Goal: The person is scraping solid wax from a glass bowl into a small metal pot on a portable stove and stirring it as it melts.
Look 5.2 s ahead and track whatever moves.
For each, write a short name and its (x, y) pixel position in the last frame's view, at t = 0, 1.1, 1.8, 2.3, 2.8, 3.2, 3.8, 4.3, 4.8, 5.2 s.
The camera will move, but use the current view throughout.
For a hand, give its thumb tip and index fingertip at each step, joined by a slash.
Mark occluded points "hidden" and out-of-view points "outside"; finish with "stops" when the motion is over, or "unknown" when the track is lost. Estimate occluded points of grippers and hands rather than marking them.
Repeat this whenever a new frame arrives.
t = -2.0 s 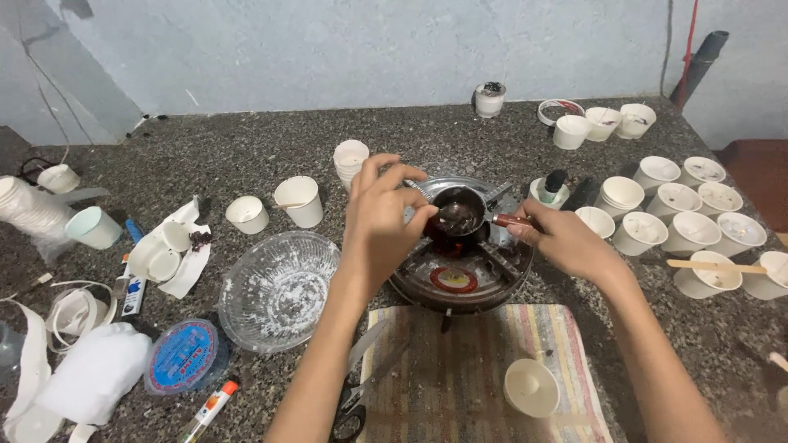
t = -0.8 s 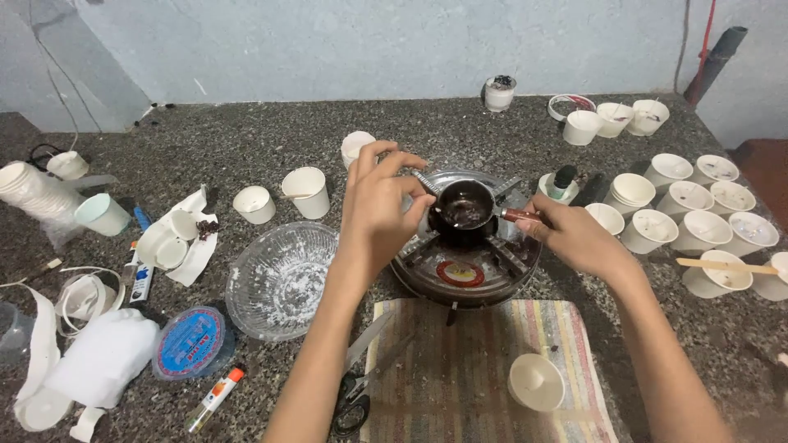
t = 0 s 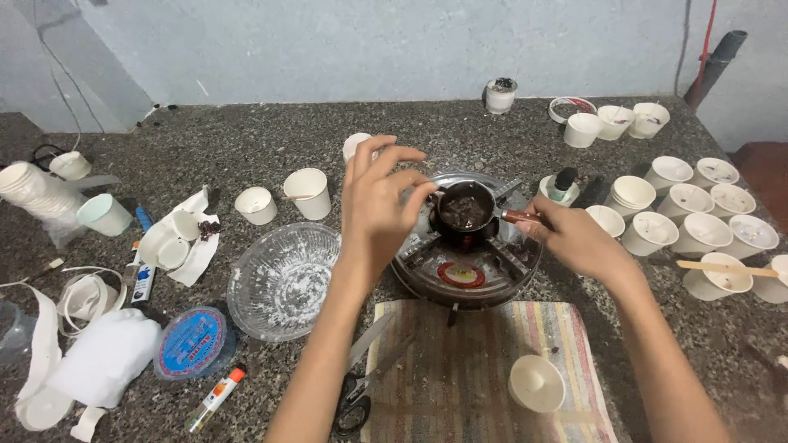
metal spoon: (448, 201) (436, 190) (442, 201) (444, 199) (445, 193) (440, 196) (443, 203) (440, 207) (450, 210) (451, 208)
left hand: (436, 184)/(427, 194) (406, 185)/(403, 188) (430, 189)/(424, 199) (430, 190)/(423, 199) (436, 185)/(425, 197) (433, 188)/(420, 207) (434, 190)/(425, 205) (427, 199)/(417, 206) (441, 204)/(428, 211) (437, 200)/(429, 206)

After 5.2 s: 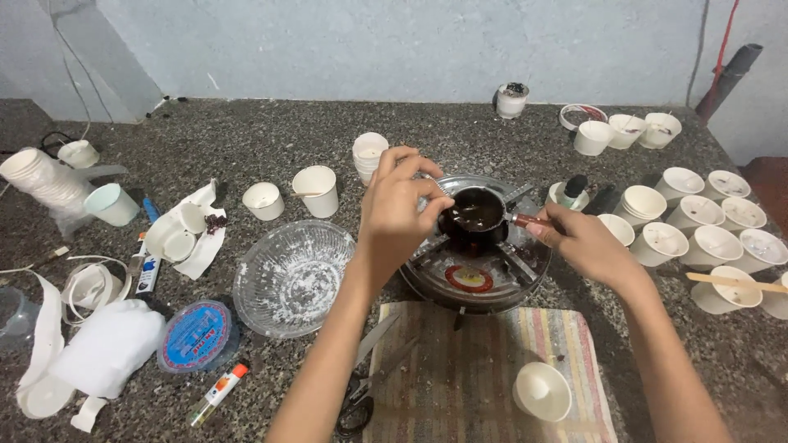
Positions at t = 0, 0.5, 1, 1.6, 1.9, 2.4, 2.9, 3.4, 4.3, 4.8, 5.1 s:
small metal pot with wooden handle: (478, 213) (479, 212) (478, 213) (478, 213) (478, 213) (477, 212) (476, 212) (474, 212) (476, 212) (480, 196) (484, 189)
metal spoon: (463, 210) (469, 211) (471, 214) (465, 216) (456, 212) (453, 208) (474, 213) (459, 202) (453, 212) (468, 193) (467, 192)
left hand: (450, 202)/(441, 208) (457, 205)/(447, 210) (460, 209)/(449, 214) (455, 211)/(442, 217) (446, 198)/(436, 209) (439, 195)/(432, 203) (469, 206)/(455, 210) (448, 192)/(440, 200) (445, 198)/(435, 207) (459, 189)/(447, 197) (457, 186)/(445, 195)
right hand: (532, 226)/(536, 236) (529, 226)/(536, 237) (527, 226)/(535, 235) (528, 228)/(534, 236) (529, 229)/(535, 236) (530, 228)/(535, 233) (527, 227)/(530, 229) (527, 228)/(531, 231) (529, 227)/(533, 231) (534, 218)/(538, 223) (538, 210)/(541, 221)

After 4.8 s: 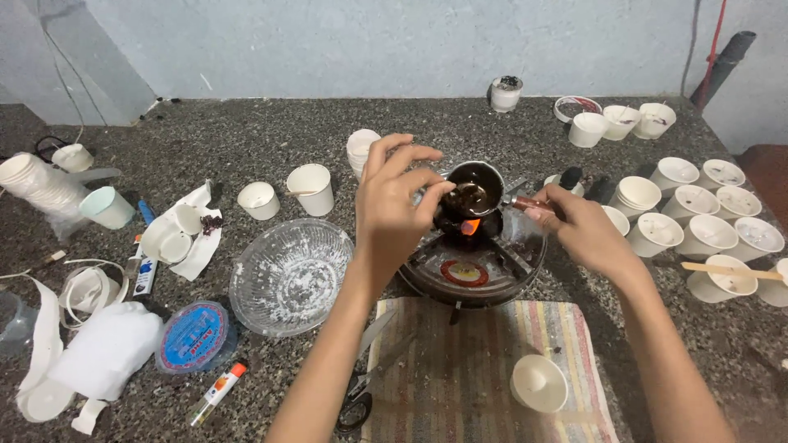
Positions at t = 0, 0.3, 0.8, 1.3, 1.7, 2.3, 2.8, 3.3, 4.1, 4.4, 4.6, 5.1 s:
small metal pot with wooden handle: (474, 191) (478, 184) (472, 202) (471, 203) (471, 200) (466, 205) stops
metal spoon: (461, 188) (459, 187) (451, 195) (449, 199) (445, 190) (458, 196) (471, 198) (463, 205) (445, 193) (460, 181) (460, 184) (452, 177)
left hand: (451, 184)/(440, 192) (449, 181)/(438, 190) (442, 185)/(432, 194) (434, 187)/(427, 200) (422, 176)/(418, 187) (450, 179)/(443, 195) (466, 185)/(453, 195) (458, 203)/(446, 201) (401, 193)/(398, 197) (417, 188)/(414, 189) (415, 192)/(413, 195) (408, 182)/(407, 185)
right hand: (528, 211)/(533, 216) (532, 203)/(536, 214) (528, 215)/(531, 224) (527, 217)/(530, 223) (529, 214)/(529, 216) (522, 218)/(525, 227) stops

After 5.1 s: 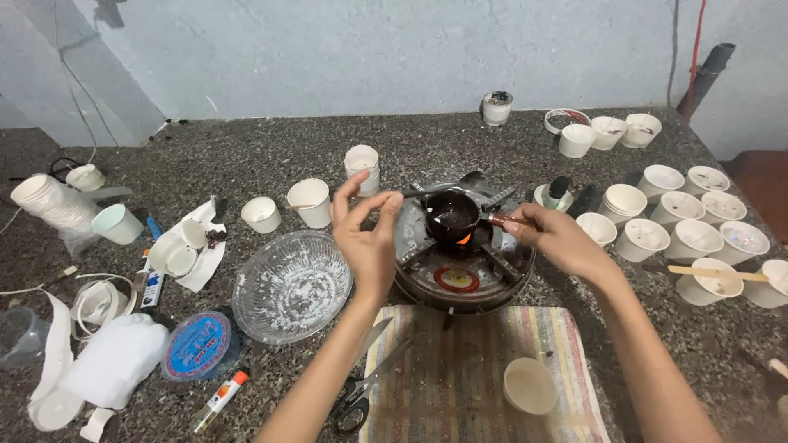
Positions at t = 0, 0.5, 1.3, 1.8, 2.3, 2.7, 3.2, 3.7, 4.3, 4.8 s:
small metal pot with wooden handle: (452, 215) (455, 213) (459, 218) (460, 216) (463, 216) (464, 208) (468, 200) (466, 203) (463, 207) (462, 208)
metal spoon: (438, 188) (425, 207) (455, 214) (441, 213) (441, 212) (448, 203) (450, 197) (446, 195) (441, 198) (437, 199)
left hand: (397, 193)/(396, 197) (405, 198)/(400, 207) (448, 200)/(438, 209) (429, 198)/(420, 213) (431, 201)/(420, 216) (434, 197)/(426, 211) (435, 192)/(430, 209) (431, 192)/(428, 204) (425, 189)/(422, 204) (422, 190)/(418, 206)
right hand: (506, 225)/(510, 236) (508, 226)/(511, 234) (508, 226)/(511, 232) (511, 228)/(513, 232) (513, 228)/(515, 233) (517, 223)/(519, 227) (522, 217)/(524, 224) (520, 216)/(523, 220) (517, 221)/(519, 221) (516, 223)/(517, 221)

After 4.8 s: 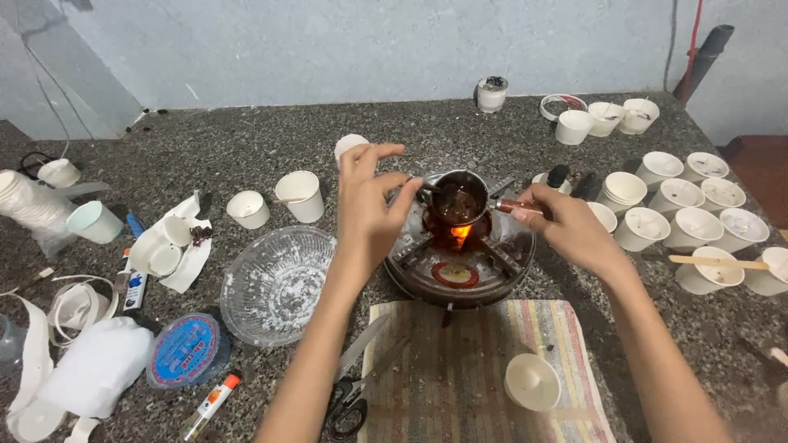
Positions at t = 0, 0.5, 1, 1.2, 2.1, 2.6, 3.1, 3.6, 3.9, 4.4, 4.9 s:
left hand: (419, 181)/(415, 199) (417, 181)/(413, 198) (425, 188)/(417, 206) (432, 188)/(427, 202) (426, 187)/(419, 203) (398, 182)/(393, 201) (397, 182)/(400, 189) (413, 169)/(406, 183) (404, 175)/(397, 191) (400, 185)/(406, 192) (386, 172)/(393, 180)

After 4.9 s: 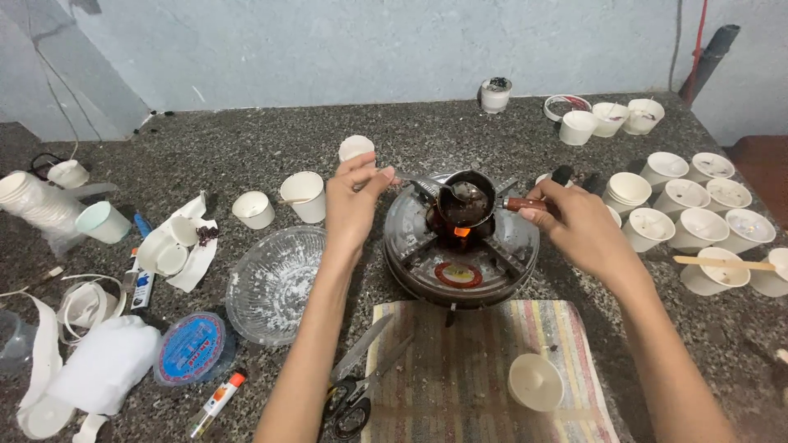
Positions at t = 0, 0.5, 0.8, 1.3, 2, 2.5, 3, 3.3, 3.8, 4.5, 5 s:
small metal pot with wooden handle: (467, 199) (467, 201) (464, 201) (462, 207) (456, 213) stops
metal spoon: (427, 181) (435, 184) (434, 196) (432, 203) (429, 203) (425, 207) stops
left hand: (389, 173)/(396, 180) (418, 171)/(414, 185) (418, 180)/(410, 199) (405, 190)/(407, 202) (411, 182)/(405, 196) (403, 197)/(394, 209) (402, 188)/(402, 192) (384, 164)/(372, 148) (481, 283)/(462, 203) (650, 334)/(662, 301) (573, 425)/(623, 391)
right hand: (525, 211)/(529, 211) (521, 209)/(525, 209) (518, 212)/(524, 212) (518, 217)/(520, 218) (506, 224)/(509, 226) (506, 230)/(505, 212) (512, 216)/(515, 203) (550, 194)/(570, 195) (612, 341)/(600, 314) (644, 413)/(638, 387) outside/(616, 371)

